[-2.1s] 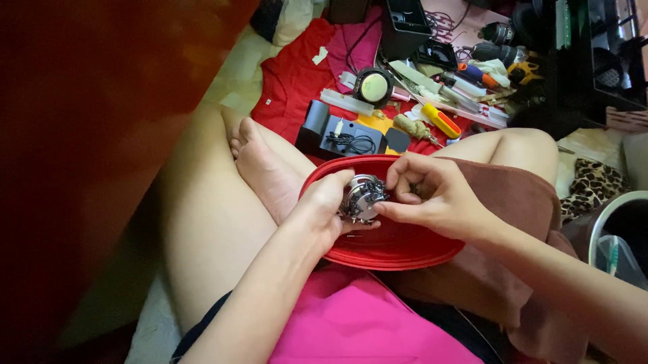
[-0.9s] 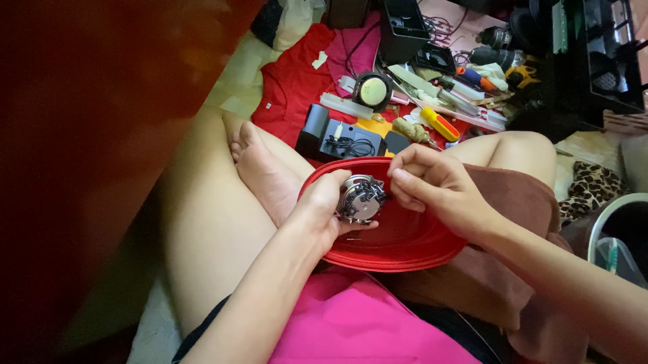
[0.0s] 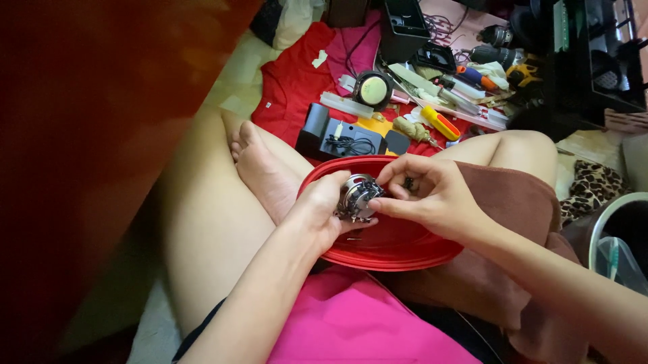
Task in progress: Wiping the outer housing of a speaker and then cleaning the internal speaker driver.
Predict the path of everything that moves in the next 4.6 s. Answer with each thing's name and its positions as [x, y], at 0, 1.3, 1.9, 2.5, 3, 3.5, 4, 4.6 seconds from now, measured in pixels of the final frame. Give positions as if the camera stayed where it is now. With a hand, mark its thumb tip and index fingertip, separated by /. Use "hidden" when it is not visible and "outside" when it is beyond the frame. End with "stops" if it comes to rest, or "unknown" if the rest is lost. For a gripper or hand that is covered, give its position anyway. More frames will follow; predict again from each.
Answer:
small round metal speaker driver: [359, 198] [363, 207] [363, 211] [369, 212] [356, 228] [341, 189] [306, 77] [306, 77]
red oval plastic basin: [383, 217] [383, 217] [383, 217] [383, 217] [383, 217] [360, 165] [295, 52] [297, 61]
bunch of small dark screws: [409, 184] [407, 190] hidden hidden [405, 172] hidden hidden hidden
left hand: [347, 171]/[351, 180] [355, 178]/[359, 188] [356, 172]/[349, 189] [366, 180]/[352, 196] [349, 174]/[357, 162] [300, 147]/[289, 141] [260, 74]/[254, 66] [340, 146]/[345, 141]
right hand: [376, 209]/[376, 181] [384, 226]/[378, 186] [375, 220]/[368, 200] [405, 163]/[397, 165] [412, 161]/[399, 163] [472, 99]/[459, 102] [425, 159]/[410, 153] [409, 157]/[402, 161]

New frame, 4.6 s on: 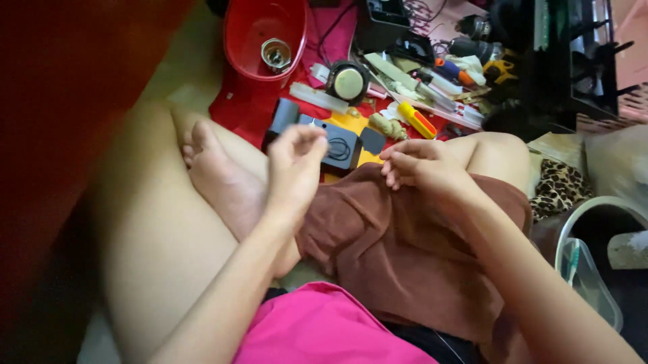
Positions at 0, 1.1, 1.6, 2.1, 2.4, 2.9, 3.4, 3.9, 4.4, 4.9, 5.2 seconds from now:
left hand: [318, 141]/[322, 135] [440, 257]/[455, 193] [420, 291]/[441, 186] [422, 279]/[424, 189] [422, 275]/[420, 188] [423, 261]/[418, 186] [423, 260]/[420, 188] [426, 221]/[426, 194] [376, 176]/[377, 173] [395, 166]/[388, 182] [412, 211]/[415, 209]
right hand: [390, 152]/[383, 156] [457, 196]/[446, 192] [466, 209]/[458, 205] [418, 233]/[415, 226] [427, 236]/[424, 213] [452, 215]/[453, 210] [446, 228]/[447, 228] [423, 201]/[421, 188] [379, 166]/[367, 156] [390, 193]/[394, 176] [497, 179]/[501, 170]

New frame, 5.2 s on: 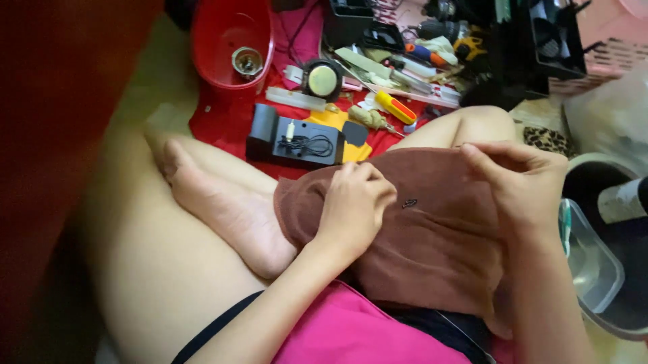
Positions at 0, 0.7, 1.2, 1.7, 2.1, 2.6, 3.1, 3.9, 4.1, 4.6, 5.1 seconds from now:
left hand: [391, 198]/[393, 196] [414, 214]/[412, 204] [320, 154]/[332, 154] [312, 91]/[302, 89] [314, 109]/[318, 104] [321, 111]/[326, 117] [303, 75]/[304, 80] [302, 106]/[302, 108] [265, 104]/[259, 112] [280, 75]/[279, 81] [309, 107]/[312, 108]
right hand: [467, 156]/[471, 147] [457, 165]/[464, 157] [461, 165]/[468, 159] [443, 156]/[447, 149] [448, 155]/[450, 148] [439, 157]/[442, 152] [441, 159]/[443, 153] [438, 162]/[439, 157] [445, 161]/[440, 160] [444, 159]/[440, 158] [433, 160]/[434, 151]

